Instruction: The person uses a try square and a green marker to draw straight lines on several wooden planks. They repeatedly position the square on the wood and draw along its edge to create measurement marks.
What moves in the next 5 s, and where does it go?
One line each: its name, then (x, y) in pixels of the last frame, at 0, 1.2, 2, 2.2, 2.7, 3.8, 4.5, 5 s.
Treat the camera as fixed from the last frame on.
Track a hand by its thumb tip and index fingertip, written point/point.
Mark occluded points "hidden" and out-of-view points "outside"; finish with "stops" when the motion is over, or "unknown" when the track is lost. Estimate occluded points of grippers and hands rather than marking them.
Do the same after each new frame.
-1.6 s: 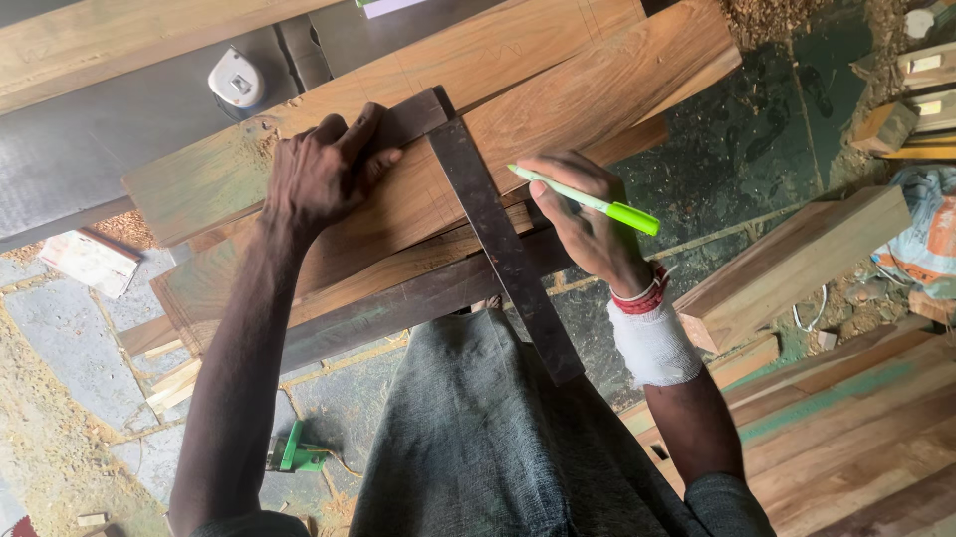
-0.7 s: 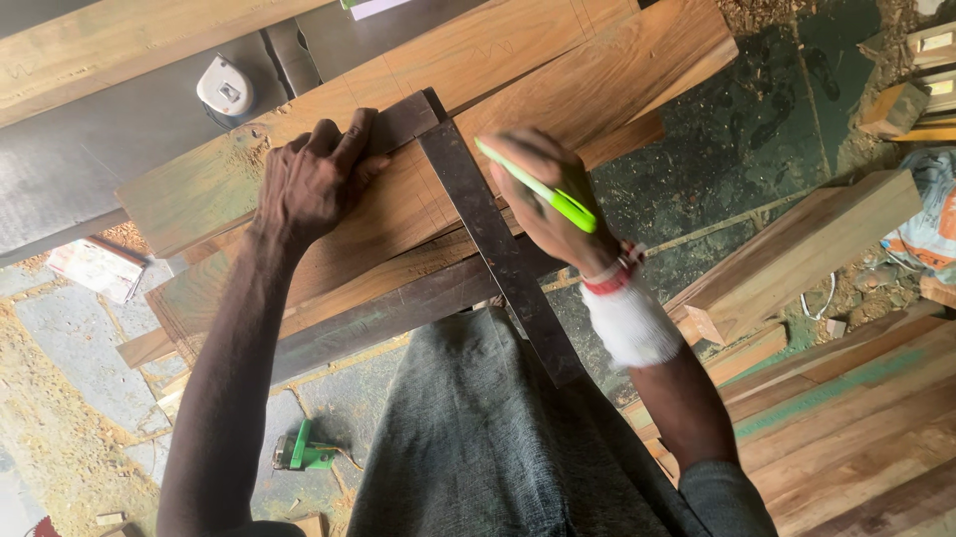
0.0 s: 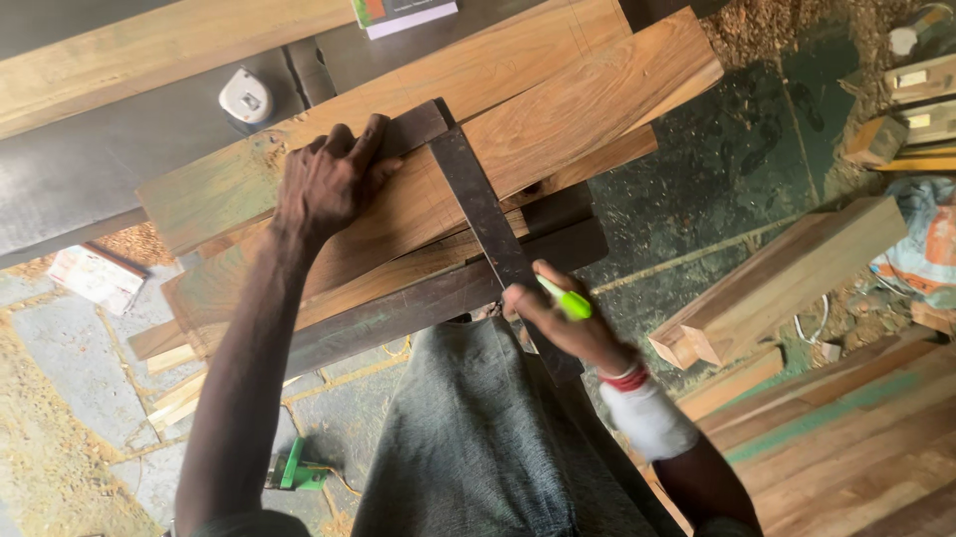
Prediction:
dark metal try square: (471, 188) (740, 175) (534, 195) (504, 212) (526, 206) (834, 151) (485, 237) (455, 257)
green and white marker pen: (563, 297) (683, 376) (576, 374) (560, 382) (574, 357) (729, 387) (554, 407) (607, 356)
curved wooden plank: (439, 191) (447, 194) (424, 230) (424, 230) (424, 230) (483, 226) (414, 158) (483, 200)
left hand: (395, 166)/(377, 115) (479, 243)/(442, 127) (337, 237)/(261, 195) (358, 258)/(279, 192) (431, 213)/(373, 124) (378, 264)/(404, 234) (382, 208)/(359, 165) (380, 288)/(381, 235)
right hand: (515, 310)/(512, 297) (649, 340)/(661, 338) (538, 357)/(549, 350) (521, 368)/(532, 356) (551, 345)/(563, 339) (681, 334)/(703, 330) (518, 378)/(531, 363) (560, 340)/(569, 321)

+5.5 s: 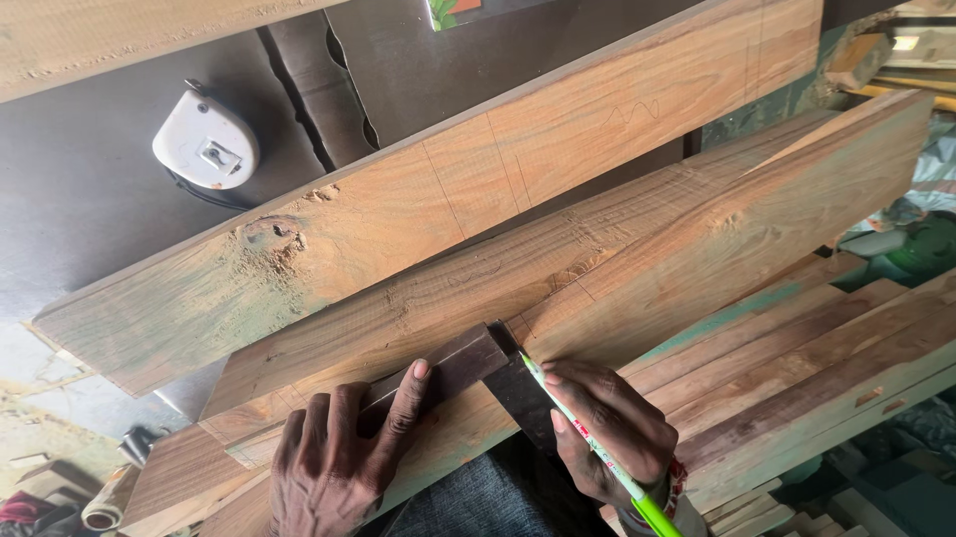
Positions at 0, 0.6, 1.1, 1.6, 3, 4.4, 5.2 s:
dark metal try square: (517, 388) (519, 389) (516, 385) (522, 387) (525, 389) (506, 411) (526, 392)
green and white marker pen: (597, 445) (598, 444) (607, 464) (646, 427) (632, 434) (638, 424) (639, 443)
left hand: (384, 410)/(417, 363) (393, 414)/(416, 363) (393, 412)/(412, 360) (395, 409)/(419, 361) (392, 408)/(423, 362) (406, 437)/(374, 371) (434, 425)/(406, 350)
right hand: (554, 401)/(552, 371) (556, 397)/(553, 371) (565, 419)/(554, 391) (596, 380)/(583, 352) (578, 390)/(572, 360) (612, 393)/(615, 347) (589, 398)/(586, 371)

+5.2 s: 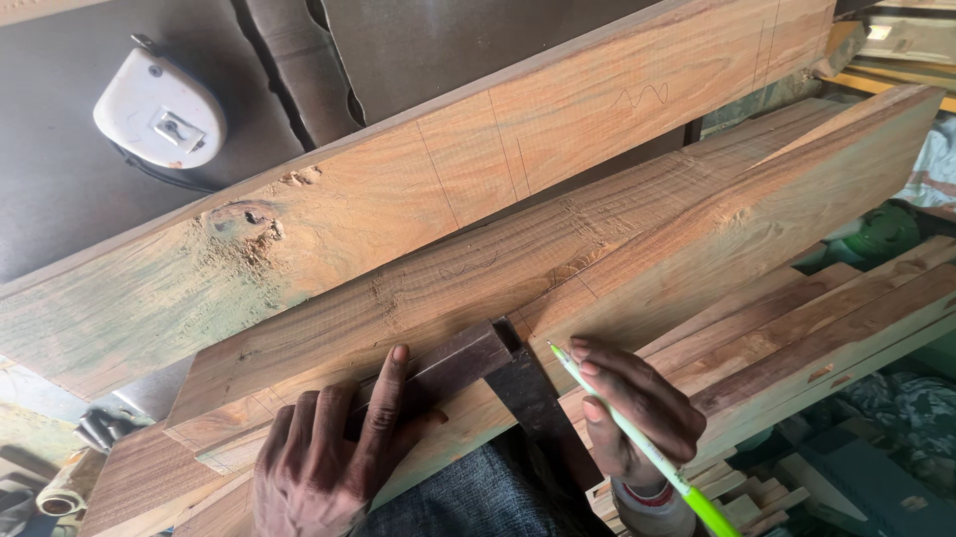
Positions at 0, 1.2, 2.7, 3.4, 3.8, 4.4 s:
dark metal try square: (524, 388) (528, 380) (568, 347) (569, 345) (565, 318) (886, 394)
green and white marker pen: (644, 443) (628, 437) (662, 395) (719, 448) (618, 423) (756, 496)
curved wooden plank: (595, 313) (612, 303) (617, 279) (624, 293) (604, 359) (571, 429)
left hand: (427, 424)/(396, 349) (426, 411)/(404, 346) (463, 379)/(443, 310) (457, 371)/(437, 305) (452, 350)/(438, 293) (596, 318)/(667, 272)
right hand: (591, 396)/(588, 368) (571, 393)/(572, 367) (621, 361)/(614, 333) (656, 400)/(646, 371) (576, 408)/(609, 365) (732, 464)/(773, 460)

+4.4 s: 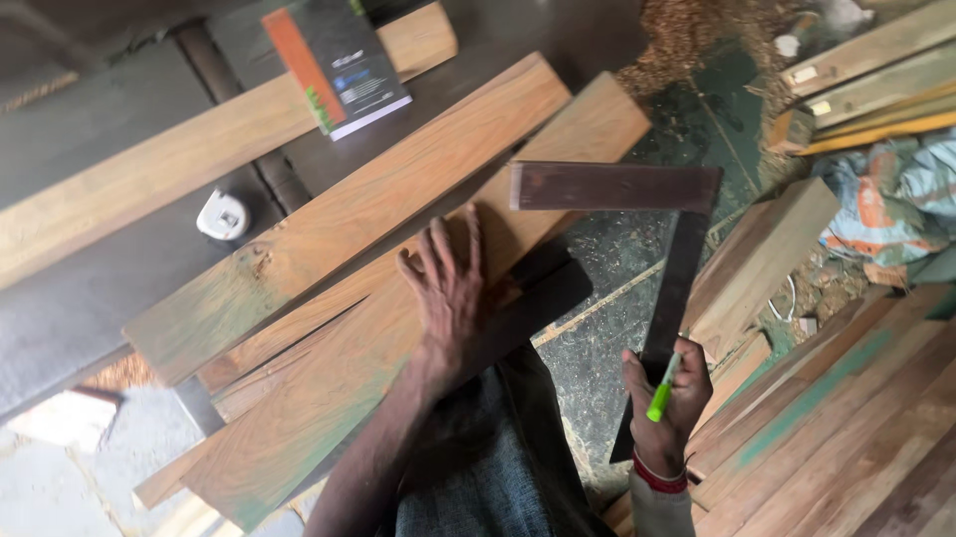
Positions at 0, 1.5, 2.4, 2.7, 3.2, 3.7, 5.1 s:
dark metal try square: (686, 243) (795, 254) (395, 314) (311, 397) outside outside (586, 199)
green and white marker pen: (665, 383) (772, 406) (515, 373) (460, 349) (360, 285) (385, 309) (610, 357)
curved wooden plank: (426, 306) (300, 356) (299, 363) (299, 363) (299, 363) (299, 363) (316, 349)
left hand: (483, 280)/(469, 208) (308, 345)/(304, 350) (415, 332)/(410, 309) (368, 390)/(308, 388) outside (198, 501)/(175, 513) (373, 383)/(314, 283)
right hand: (627, 359)/(657, 342) (714, 380)/(738, 372) (482, 380)/(487, 347) (437, 345)/(402, 304) (337, 323)/(327, 328) (345, 337)/(333, 343) (579, 331)/(591, 314)

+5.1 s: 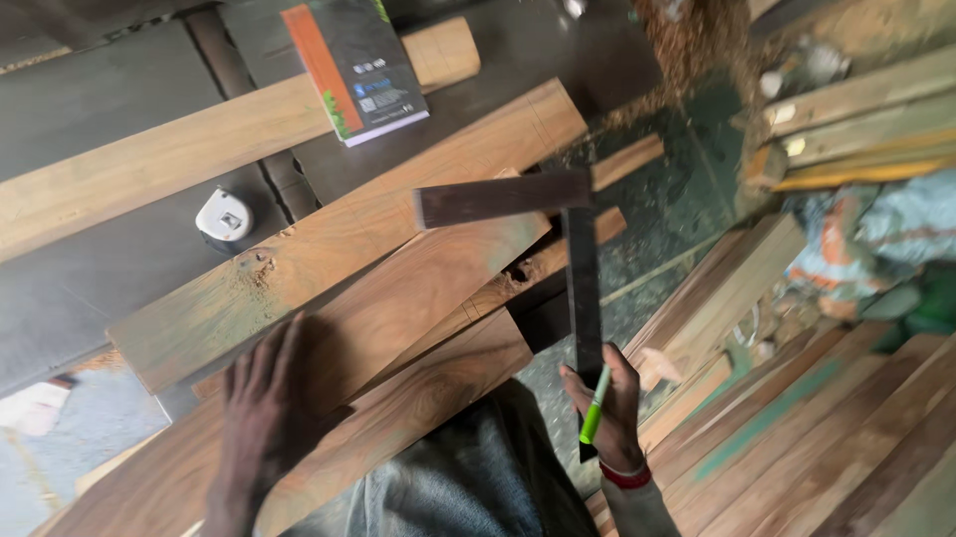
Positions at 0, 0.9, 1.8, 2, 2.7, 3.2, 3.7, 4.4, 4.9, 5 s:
dark metal try square: (581, 242) (484, 244) (485, 276) (484, 282) (478, 261) (466, 250) (468, 310) (468, 339) (463, 327) (459, 310)
green and white marker pen: (596, 404) (562, 371) (517, 206) (516, 205) (535, 237) (551, 259) (512, 264) (492, 282) stops
curved wooden plank: (291, 380) (338, 279) (406, 303) (404, 311) (392, 291) (394, 282) (393, 340) (397, 372) (396, 358) (392, 339)
left hand: (350, 419)/(295, 313) (406, 239)/(386, 198) (408, 305)/(404, 254) (404, 310)/(405, 257) (398, 280)/(398, 227) (388, 270)/(373, 211) (379, 326)/(358, 287) (379, 375)/(364, 304) (376, 353)/(361, 296) (375, 330)/(357, 276)
right hand: (566, 375)/(579, 358) (538, 343)/(555, 336) (501, 207)/(502, 199) (499, 206)/(498, 198) (514, 243)/(509, 211) (525, 258)/(525, 238) (501, 264)/(506, 257) (483, 298)/(482, 265) stops

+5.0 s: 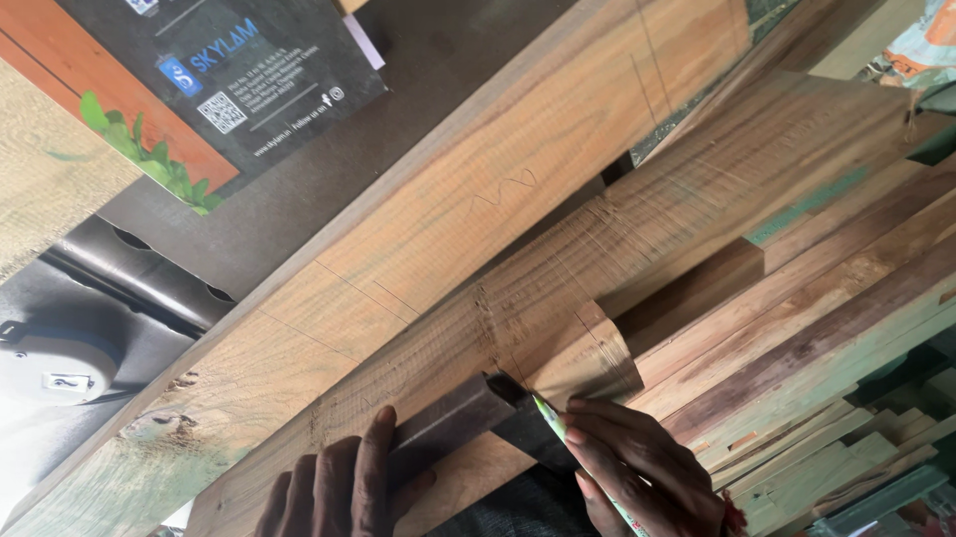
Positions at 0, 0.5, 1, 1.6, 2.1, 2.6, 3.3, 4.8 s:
dark metal try square: (529, 428) (513, 400) (526, 436) (528, 433) (527, 419) (557, 325) (886, 340) (587, 337)
green and white marker pen: (592, 465) (645, 499) (608, 484) (587, 476) (639, 492) (623, 439) (766, 485) (813, 435)
curved wooden plank: (448, 485) (414, 478) (440, 494) (441, 491) (401, 513) outside outside outside
left hand: (419, 464)/(373, 402) (398, 437)/(346, 378) (415, 479)/(366, 411) (414, 481)/(373, 413) (388, 441)/(365, 401) (460, 505)/(394, 535) outside/(376, 521) (507, 395)/(429, 329)
right hand: (577, 475)/(571, 429) (606, 468)/(597, 437) (592, 482)/(580, 443) (566, 473)/(560, 437) (587, 449)/(577, 419) (583, 432)/(609, 402) (716, 442)/(760, 434) (771, 427)/(762, 398)

